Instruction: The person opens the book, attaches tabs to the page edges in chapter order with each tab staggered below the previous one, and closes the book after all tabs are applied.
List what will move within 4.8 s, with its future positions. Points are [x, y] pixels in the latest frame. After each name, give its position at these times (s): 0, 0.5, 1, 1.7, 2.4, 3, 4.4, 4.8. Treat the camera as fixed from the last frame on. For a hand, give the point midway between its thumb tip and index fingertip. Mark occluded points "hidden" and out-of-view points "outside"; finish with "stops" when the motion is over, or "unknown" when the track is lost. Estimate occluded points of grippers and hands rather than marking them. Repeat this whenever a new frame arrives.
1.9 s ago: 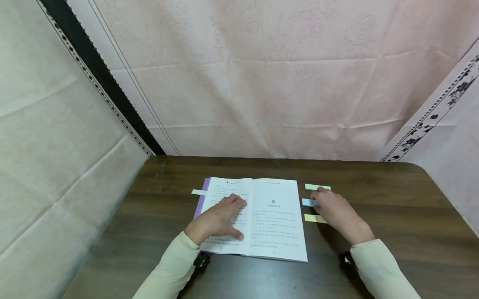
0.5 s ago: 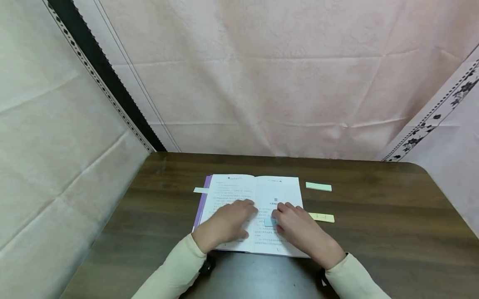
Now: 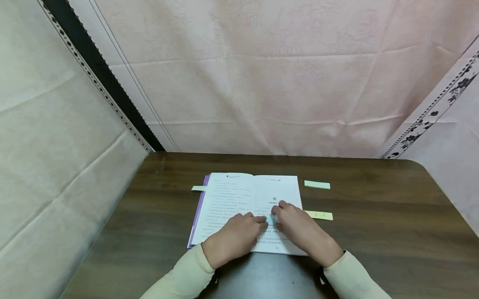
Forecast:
single blue sticky tab: hidden [274, 219] [275, 220] [298, 208] [311, 206] stops
left hand: [260, 231] [258, 229] [266, 223] stops
right hand: [274, 222] [270, 222] [272, 222] [294, 208] [301, 204] [301, 205] [276, 224] [275, 224]

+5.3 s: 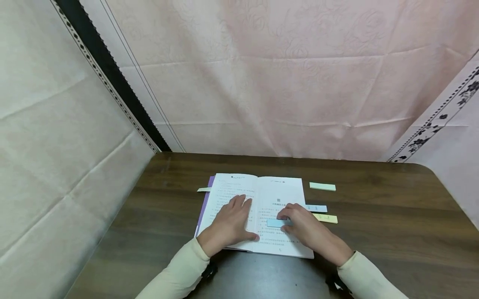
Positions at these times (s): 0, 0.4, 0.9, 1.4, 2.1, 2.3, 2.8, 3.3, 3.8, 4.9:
blue sticky tab pad: [280, 223] [280, 223] [288, 217] [319, 197] stops
single blue sticky tab: [314, 208] [314, 208] [314, 208] [314, 208] [314, 208] [314, 208] [314, 208] [314, 208] [315, 200] [241, 170]
right hand: [278, 226] [278, 227] [288, 221] [319, 201] [311, 190] [298, 185] [286, 185] [286, 187] [289, 181] [255, 209]

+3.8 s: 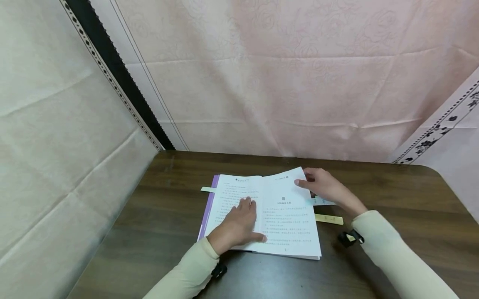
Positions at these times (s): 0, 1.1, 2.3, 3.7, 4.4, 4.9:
single blue sticky tab: [322, 201] [247, 170] hidden [207, 201] stops
right hand: [294, 181] [261, 209] [253, 227] [279, 204] [285, 190] [290, 180]

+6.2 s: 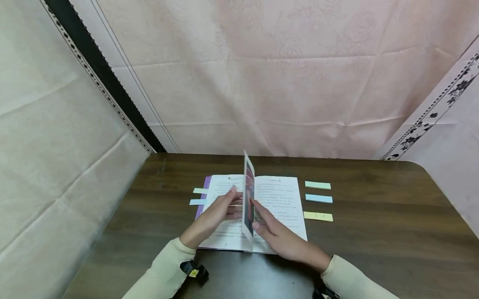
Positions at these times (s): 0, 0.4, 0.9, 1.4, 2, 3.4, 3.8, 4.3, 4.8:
left hand: [241, 191] [220, 204] [207, 217] [233, 214] [247, 216] [248, 216] [248, 216] [248, 216] [243, 201]
right hand: [251, 210] [242, 220] [249, 228] [251, 227] [251, 228] [278, 190] [285, 178] [284, 183] [252, 221]

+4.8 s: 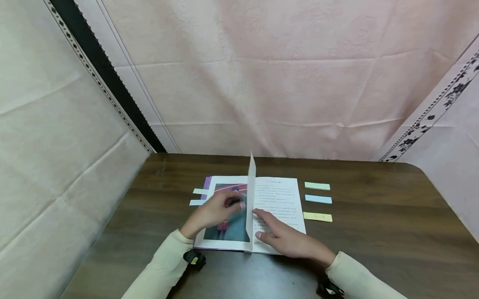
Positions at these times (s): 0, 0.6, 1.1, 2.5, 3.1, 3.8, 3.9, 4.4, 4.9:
left hand: [243, 201] [220, 194] [206, 212] [248, 218] stops
right hand: [252, 221] [246, 227] [248, 231] [256, 221] [276, 189] stops

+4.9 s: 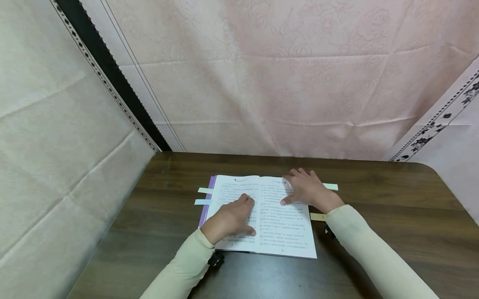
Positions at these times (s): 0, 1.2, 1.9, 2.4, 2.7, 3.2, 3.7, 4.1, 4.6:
left hand: [253, 218] [262, 227] [248, 190] [218, 207] [214, 213] [246, 217] [252, 219] [254, 222] [261, 224]
right hand: [281, 191] [281, 182] [257, 216] [251, 231] [251, 233] [258, 229] [261, 229] [302, 222] [320, 224]

